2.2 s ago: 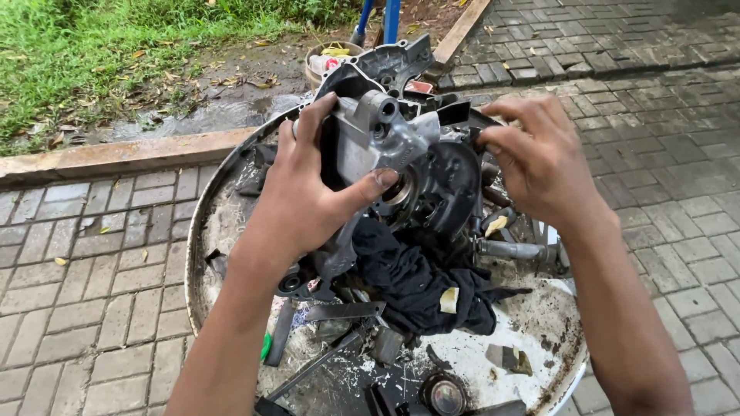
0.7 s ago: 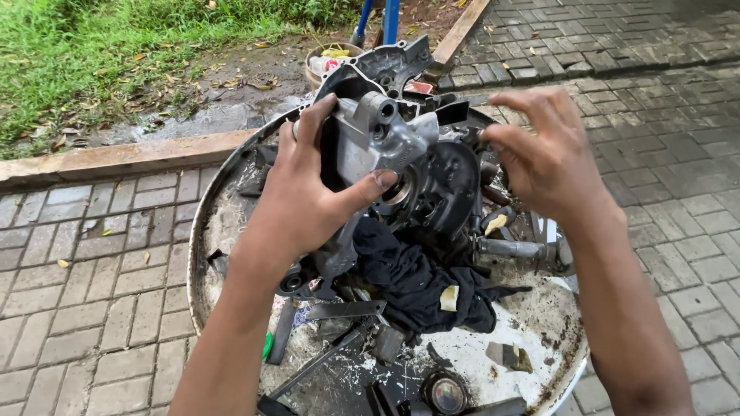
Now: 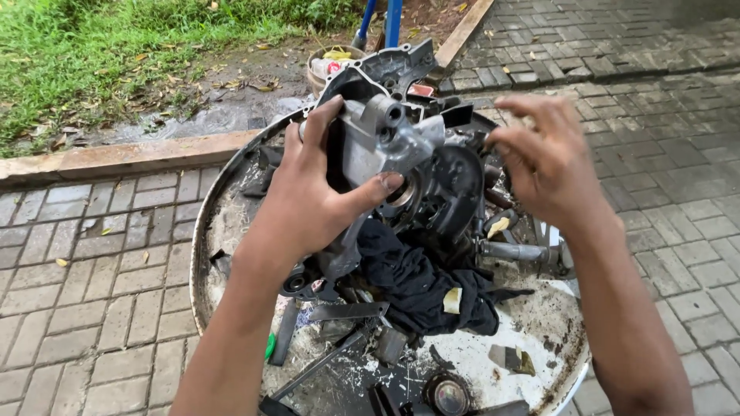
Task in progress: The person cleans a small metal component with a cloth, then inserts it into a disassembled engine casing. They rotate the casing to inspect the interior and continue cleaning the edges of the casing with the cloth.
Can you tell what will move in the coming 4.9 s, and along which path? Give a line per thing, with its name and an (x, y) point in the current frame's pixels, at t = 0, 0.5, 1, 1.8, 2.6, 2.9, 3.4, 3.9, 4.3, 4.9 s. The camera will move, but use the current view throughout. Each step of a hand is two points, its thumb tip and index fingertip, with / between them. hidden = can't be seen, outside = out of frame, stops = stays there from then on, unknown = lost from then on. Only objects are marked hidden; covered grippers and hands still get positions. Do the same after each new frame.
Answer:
small dark piece of abrasive cloth: (486, 142) (509, 135) (485, 144) (491, 147) (489, 142) (490, 143) (488, 141) (481, 146) (489, 142) (482, 146)
left hand: (398, 184)/(344, 102) (398, 186)/(339, 99) (398, 189)/(341, 103) (384, 197)/(342, 107) (394, 192)/(344, 102) stops
right hand: (496, 144)/(490, 138) (518, 131)/(516, 122) (497, 145)/(492, 139) (503, 144)/(496, 139) (501, 143)/(494, 141) (504, 142)/(497, 134) (500, 141)/(493, 138) (496, 146)/(488, 142) (503, 138)/(497, 131) (495, 149)/(486, 143)

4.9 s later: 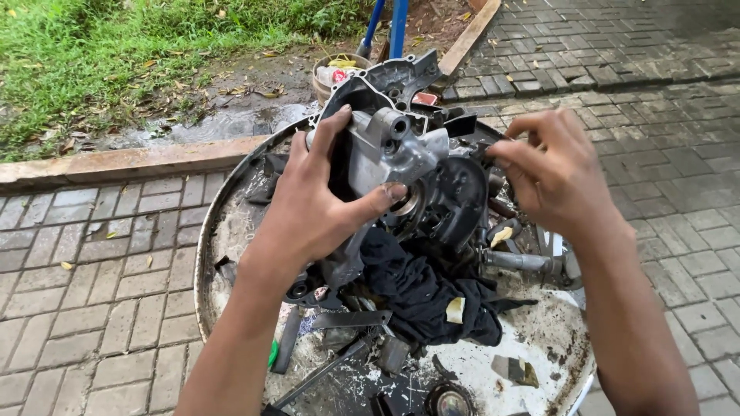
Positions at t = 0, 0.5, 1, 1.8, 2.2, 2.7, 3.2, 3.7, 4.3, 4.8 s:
small dark piece of abrasive cloth: (486, 155) (486, 155) (492, 153) (487, 157) (486, 161) (517, 172) (495, 175) (493, 171) (492, 174) (494, 166)
left hand: (402, 197)/(349, 109) (400, 197)/(351, 111) (402, 201)/(348, 110) (401, 200)/(349, 112) (400, 200)/(349, 111) (385, 184)/(341, 114) stops
right hand: (499, 158)/(490, 152) (500, 160)/(492, 152) (506, 153)/(500, 145) (504, 157)/(494, 152) (495, 171)/(493, 159) (532, 158)/(516, 163) (489, 182)/(491, 169) (484, 176)/(492, 172) (481, 185)/(493, 183) (485, 175)/(496, 172)

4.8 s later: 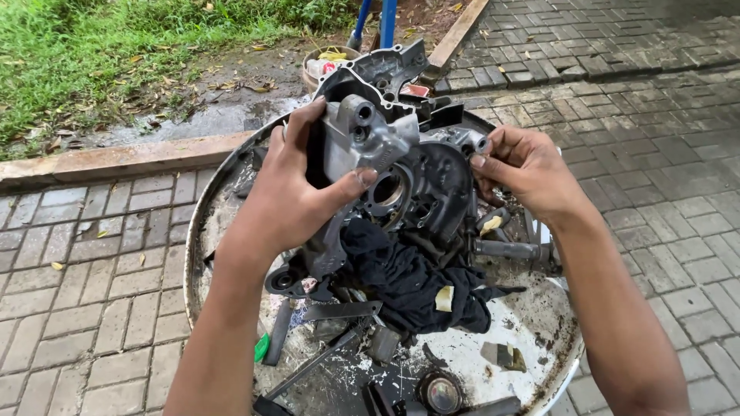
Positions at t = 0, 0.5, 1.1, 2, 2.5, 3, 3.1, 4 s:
silver engine casing half with round bearing hole: (384, 184) (384, 184) (372, 182) (390, 179) (393, 193) (394, 211) (401, 215) (431, 228)
small dark piece of abrasive cloth: (481, 155) (480, 154) (476, 159) hidden hidden (431, 184) (430, 189) (455, 183)
left hand: (370, 178)/(327, 107) (369, 177)/(326, 106) (344, 167)/(315, 107) (347, 193)/(332, 96) (342, 212)/(341, 108) (350, 241)/(359, 125) (363, 262)/(374, 130) (385, 129)/(391, 114)
right hand: (473, 164)/(483, 161) (473, 164)/(479, 168) (482, 149)/(479, 155) (461, 160)/(463, 175) (456, 178)/(450, 190) (447, 202)/(433, 206) (444, 204)/(436, 214) (460, 185)/(457, 189)

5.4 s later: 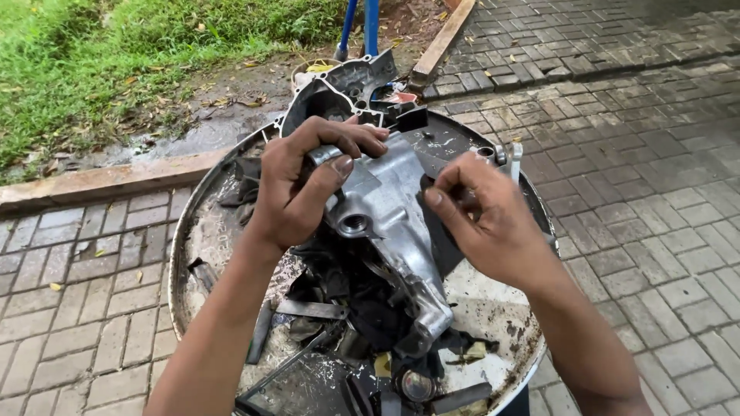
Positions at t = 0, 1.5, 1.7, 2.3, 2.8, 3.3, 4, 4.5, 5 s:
silver engine casing half with round bearing hole: (384, 233) (408, 242) (411, 253) (405, 250) (400, 240) (406, 238) (410, 239) stops
small dark piece of abrasive cloth: (437, 225) (449, 294) (454, 322) (444, 310) (453, 321) (450, 314) (448, 316) (452, 331) (445, 321)
left hand: (347, 163)/(365, 149) (372, 164)/(381, 147) (370, 166)/(376, 157) (365, 167)/(376, 151) (358, 165)/(369, 148) (364, 168)/(374, 150) stops
right hand: (428, 196)/(441, 205) (451, 345)/(452, 309) (455, 380)/(455, 331) (452, 339)/(446, 318) (452, 338)/(456, 332) (453, 324)/(456, 315) (449, 328)/(453, 325) (453, 348)/(457, 340) (450, 333)/(453, 329)

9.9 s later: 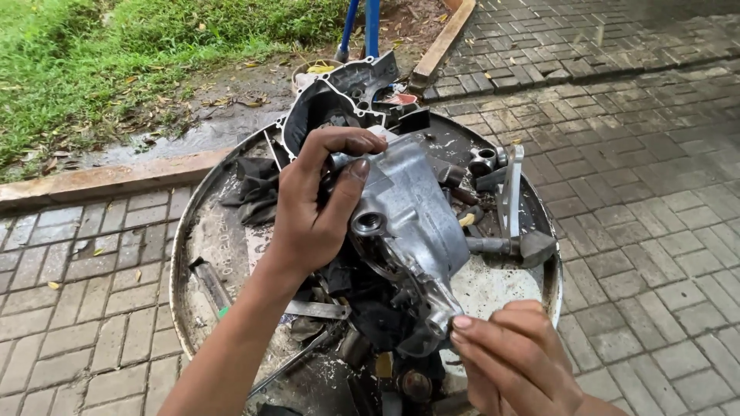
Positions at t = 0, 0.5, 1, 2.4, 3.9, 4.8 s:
small dark piece of abrasive cloth: (452, 328) (438, 311) (450, 333) (472, 307) (438, 266) (425, 246)
right hand: (459, 354)/(455, 337) (442, 330)/(443, 321) (452, 354)/(453, 344) (480, 319)/(480, 313) (445, 303)/(445, 289) (436, 290)/(441, 281)

